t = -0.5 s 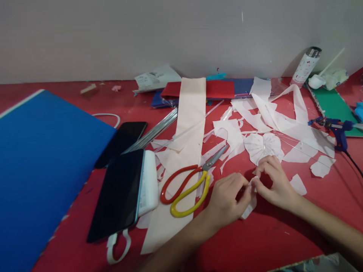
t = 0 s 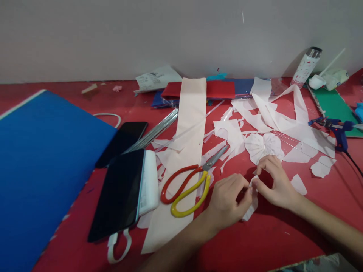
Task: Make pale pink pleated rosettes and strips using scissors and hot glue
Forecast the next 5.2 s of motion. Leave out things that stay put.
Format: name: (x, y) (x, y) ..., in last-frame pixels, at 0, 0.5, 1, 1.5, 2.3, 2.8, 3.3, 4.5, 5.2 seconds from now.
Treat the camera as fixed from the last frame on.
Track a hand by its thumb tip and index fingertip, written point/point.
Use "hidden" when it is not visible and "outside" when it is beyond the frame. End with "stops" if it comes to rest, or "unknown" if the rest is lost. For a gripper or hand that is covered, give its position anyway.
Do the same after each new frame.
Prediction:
pale pink pleated petal: (252, 198) (253, 198) (254, 199) (253, 199) (250, 195) (251, 195) (252, 192) (271, 149) (271, 149)
left hand: (250, 187)/(247, 196) (250, 189)/(248, 199) (250, 191)/(247, 201) (249, 188)/(246, 198) (247, 181)/(240, 193) (247, 184)/(241, 197) (248, 184)/(242, 193) (240, 174)/(246, 178) (241, 175)/(247, 179)
right hand: (256, 179)/(259, 178) (256, 184)/(259, 185) (256, 185)/(259, 187) (256, 179)/(259, 182) (251, 181)/(258, 189) (249, 185)/(260, 196) (249, 184)/(260, 195) (272, 146)/(286, 155) (273, 146)/(286, 153)

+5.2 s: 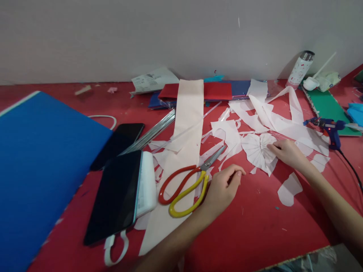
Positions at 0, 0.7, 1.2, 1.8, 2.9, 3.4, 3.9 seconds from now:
left hand: (238, 174)/(244, 178) (239, 174)/(244, 178) (239, 174)/(244, 178) (239, 175)/(244, 179) (241, 177)/(246, 179) (245, 181)/(250, 183) (248, 180)/(254, 181)
right hand: (269, 145)/(282, 152) (275, 138)/(282, 153) (274, 138)/(282, 154) (278, 138)/(281, 151) (330, 145)/(341, 147) (324, 133)/(332, 140) (315, 132)/(315, 138)

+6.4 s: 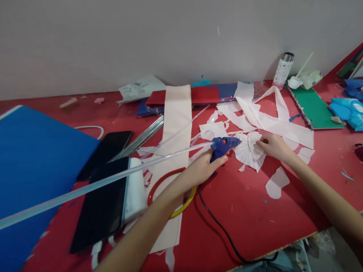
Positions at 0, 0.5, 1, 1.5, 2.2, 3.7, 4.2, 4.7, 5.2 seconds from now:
blue hot glue gun: (223, 145) (230, 144) (230, 144) (230, 144) (230, 144) (228, 150) (231, 150) (230, 149) (233, 153)
left hand: (226, 155)/(226, 156) (232, 155)/(231, 156) (232, 154)/(231, 160) (233, 154)/(229, 162) (232, 155)/(229, 161) (230, 160)/(225, 165) (233, 159)/(229, 162) (233, 158)/(229, 161) (235, 163)/(230, 167)

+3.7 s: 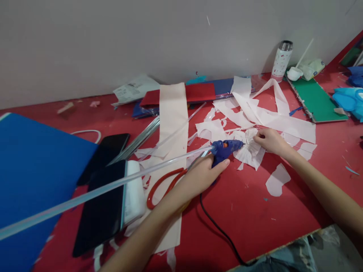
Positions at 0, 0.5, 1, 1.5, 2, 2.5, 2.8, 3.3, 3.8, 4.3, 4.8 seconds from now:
left hand: (228, 159)/(224, 163) (231, 157)/(228, 161) (231, 157)/(228, 159) (232, 162)/(229, 166) (233, 160)/(230, 163) (233, 157)/(230, 159) (233, 154)/(231, 155) (231, 154)/(228, 158) (232, 152)/(227, 155) (232, 156)/(229, 160) (231, 155)/(227, 162)

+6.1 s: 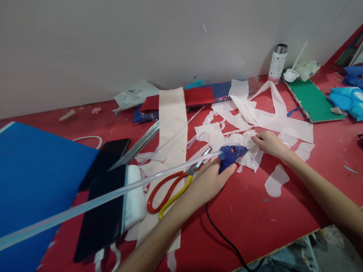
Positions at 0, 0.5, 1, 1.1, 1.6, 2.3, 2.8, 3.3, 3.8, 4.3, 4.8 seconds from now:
blue hot glue gun: (231, 154) (229, 155) (225, 152) (225, 152) (223, 152) (211, 153) (211, 157) stops
left hand: (232, 164)/(230, 164) (231, 165)/(228, 168) (228, 161)/(225, 166) (228, 161)/(224, 167) (226, 161)/(223, 168) (214, 164)/(217, 176) (215, 166)/(217, 177) (214, 167)/(216, 179) (215, 167)/(215, 179) (215, 166)/(215, 181) (214, 167)/(217, 176)

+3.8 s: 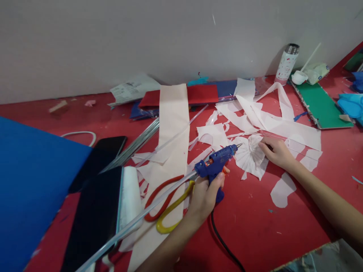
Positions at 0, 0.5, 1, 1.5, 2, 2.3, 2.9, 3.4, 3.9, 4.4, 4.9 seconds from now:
left hand: (221, 173)/(220, 186) (220, 172)/(220, 188) (220, 173)/(221, 182) (221, 174)/(221, 187) (221, 173)/(220, 189) (221, 174)/(220, 189) (222, 173)/(220, 188) (228, 172)/(228, 178) (221, 171)/(219, 187) (225, 171)/(224, 183) (225, 171)/(220, 187)
right hand: (261, 145)/(268, 152) (261, 143)/(268, 152) (262, 142)/(265, 152) (263, 140)/(266, 152) (263, 140)/(266, 153) (260, 145)/(266, 152) (257, 142)/(261, 148) (258, 143)/(262, 148) (258, 143)/(262, 148) (258, 143)/(262, 148) (258, 143)/(265, 149)

